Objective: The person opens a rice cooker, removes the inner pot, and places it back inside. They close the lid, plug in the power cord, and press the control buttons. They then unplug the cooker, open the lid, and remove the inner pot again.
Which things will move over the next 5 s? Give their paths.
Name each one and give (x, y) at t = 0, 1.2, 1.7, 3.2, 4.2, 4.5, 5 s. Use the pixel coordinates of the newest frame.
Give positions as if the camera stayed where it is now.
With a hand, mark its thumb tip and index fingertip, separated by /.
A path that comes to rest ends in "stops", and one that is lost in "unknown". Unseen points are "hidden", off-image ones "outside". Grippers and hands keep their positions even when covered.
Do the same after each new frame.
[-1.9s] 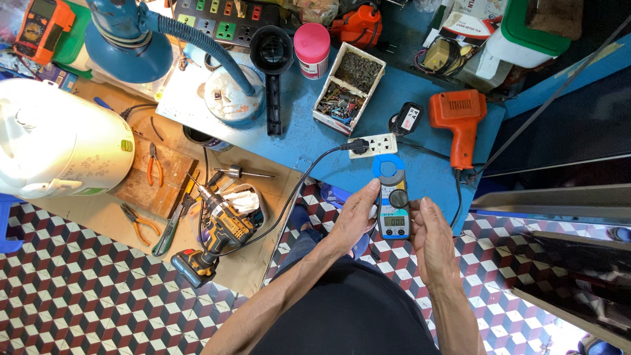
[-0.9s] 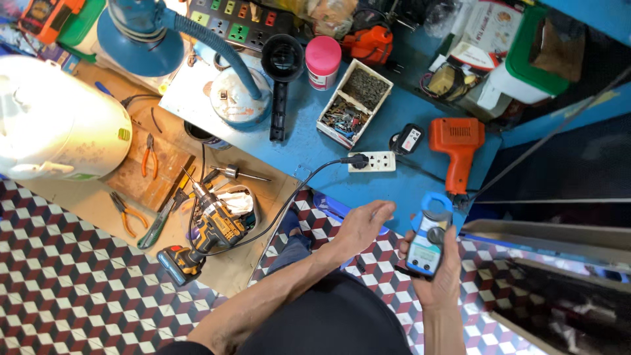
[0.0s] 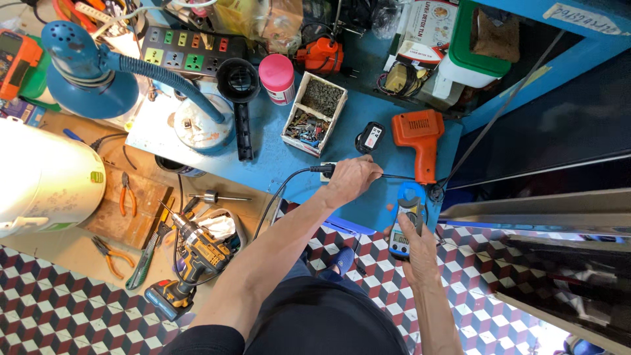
blue clamp meter: (407, 219) (379, 201) (381, 209) stops
crumpled white tissue: hidden hidden hidden (204, 309) outside outside outside
white power strip: (335, 172) (332, 170) hidden (287, 207) stops
left hand: (377, 175)/(378, 174) (377, 164)/(370, 167) (363, 169)/(364, 163) (173, 295)/(185, 290) (152, 319)/(168, 309) (154, 328)/(170, 319) (103, 338)/(125, 331)
right hand: (401, 216)/(394, 209) (379, 199)/(378, 203) (397, 237)/(418, 225) (202, 309)/(203, 300) (150, 347)/(155, 347) outside outside

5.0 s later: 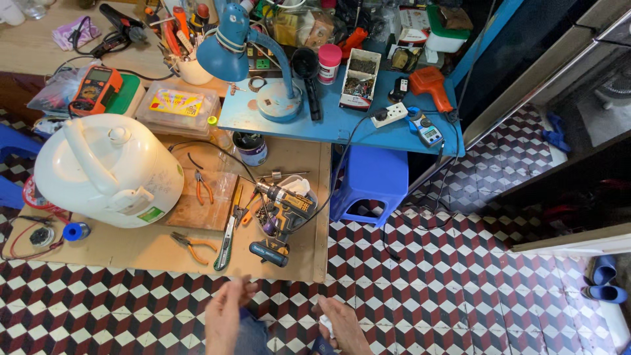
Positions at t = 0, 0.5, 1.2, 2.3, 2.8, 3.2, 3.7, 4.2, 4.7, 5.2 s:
white rice cooker: (108, 171) (108, 171) (135, 176) (99, 174) (90, 186) (93, 188) (113, 186) (131, 178) (131, 181) (129, 170)
crumpled white tissue: (326, 325) (254, 284) (231, 272) (215, 291) (218, 289) (222, 292) (237, 302) (256, 305) (288, 294) (288, 268)
left hand: (235, 282)/(248, 280) (75, 194)/(80, 161) (110, 147)/(116, 153) (103, 143)/(85, 166) (99, 189)/(72, 194) (61, 160)/(45, 153) (90, 148)/(86, 147) (119, 149)/(115, 143) (124, 160)/(109, 146) (128, 156)/(111, 144)
right hand: (322, 296)/(315, 314) (262, 261)/(251, 273) (235, 253)/(228, 258) (223, 272)/(215, 276) (224, 270)/(217, 275) (229, 273)/(222, 279) (243, 282)/(235, 288) (263, 286)/(255, 292) (289, 275)/(282, 283) (286, 249)/(281, 255)

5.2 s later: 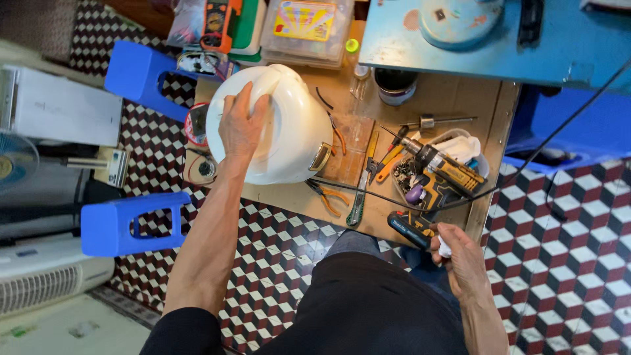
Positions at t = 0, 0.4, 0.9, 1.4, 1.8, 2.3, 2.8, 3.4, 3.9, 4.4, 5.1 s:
crumpled white tissue: (444, 248) (500, 214) (504, 201) (506, 207) (511, 210) (479, 210) (444, 209) (445, 209) (448, 209) (445, 210) (442, 208)
black power cord: (429, 209) (429, 209) (429, 209) (478, 174) (481, 174) (455, 187) (448, 203) (455, 211) (459, 212) (456, 211) (453, 212)
left hand: (265, 101)/(247, 85) (294, 156)/(261, 136) (300, 163)/(257, 128) (302, 160)/(258, 126) (323, 156)/(299, 153) (325, 142)/(326, 147) (326, 156)/(330, 155) (326, 158)/(327, 160) stops
right hand: (443, 226)/(434, 228) (488, 192)/(477, 198) (486, 182)/(477, 190) (486, 190)/(475, 183) (492, 191)/(479, 188) (447, 197)/(436, 197) (424, 205)/(414, 206) (427, 204)/(416, 203) (431, 203)/(420, 204) (427, 204)/(418, 205) (425, 203)/(415, 205)

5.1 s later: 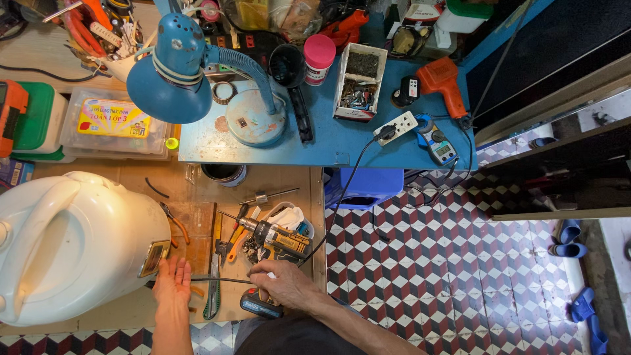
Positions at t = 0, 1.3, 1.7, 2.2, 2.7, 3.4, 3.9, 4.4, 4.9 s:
crumpled white tissue: (271, 276) (267, 273) (269, 274) (269, 272) (268, 266) (298, 278) (300, 275) (250, 262) (92, 300)
black power cord: (281, 276) (290, 255) stops
left hand: (160, 254)/(166, 253) (168, 256)/(173, 253) (164, 252)/(165, 249) (165, 252)/(164, 246) (170, 248)/(166, 246) (158, 236)/(150, 232) (156, 234)/(149, 228) (251, 272)/(233, 254) (79, 314)/(84, 298)
right hand: (255, 277)/(250, 279) (253, 280)/(252, 266) (255, 281)/(254, 267) (255, 279)/(254, 266) (254, 272)/(251, 259) (280, 281)/(279, 271) (282, 279)/(283, 271) (255, 237)/(239, 245) (196, 257)/(197, 269)

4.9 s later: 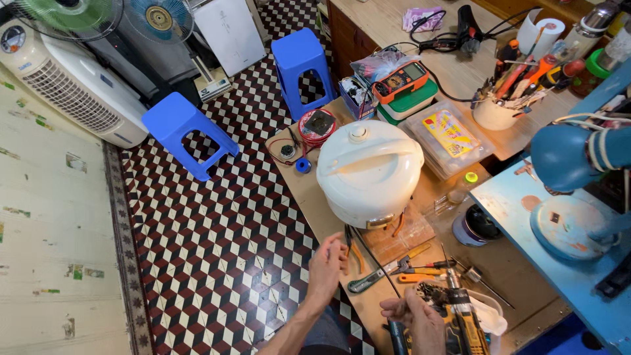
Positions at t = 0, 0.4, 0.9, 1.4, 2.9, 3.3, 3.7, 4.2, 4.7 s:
crumpled white tissue: (348, 244) (292, 182) (295, 192) (298, 202) (322, 195) (312, 191) (351, 219) (364, 281) (361, 273)
left hand: (337, 243)/(342, 236) (300, 174)/(306, 178) (290, 200)/(297, 206) (308, 196)/(313, 202) (335, 187)/(328, 188) (324, 183)/(323, 185) (340, 216)/(366, 189) (360, 234)/(380, 214) (346, 231)/(378, 218)
right hand: (405, 290)/(391, 295) (325, 176)/(334, 165) (333, 180)/(351, 179) (334, 185)/(352, 181) (516, 43)/(528, 53) (478, 112)/(502, 96) (372, 226)/(365, 219) (375, 281)/(383, 280) (372, 272)/(380, 273)

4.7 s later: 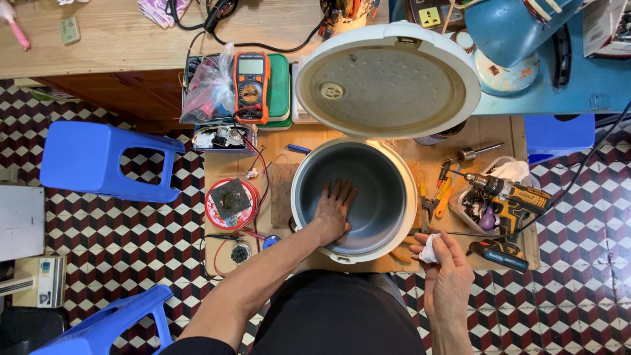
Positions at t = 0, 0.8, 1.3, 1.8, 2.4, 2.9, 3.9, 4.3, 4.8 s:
crumpled white tissue: (430, 248) (427, 240) (393, 197) (394, 218) (395, 243) (404, 159) (409, 226) (395, 246) (386, 252)
right hand: (440, 239)/(435, 228) (429, 241)/(437, 223) (401, 201)/(397, 192) (401, 233)/(402, 223) (400, 243)/(397, 231) (404, 158)/(406, 149) (404, 235)/(406, 223) (390, 254)/(394, 242) (384, 257)/(391, 252)

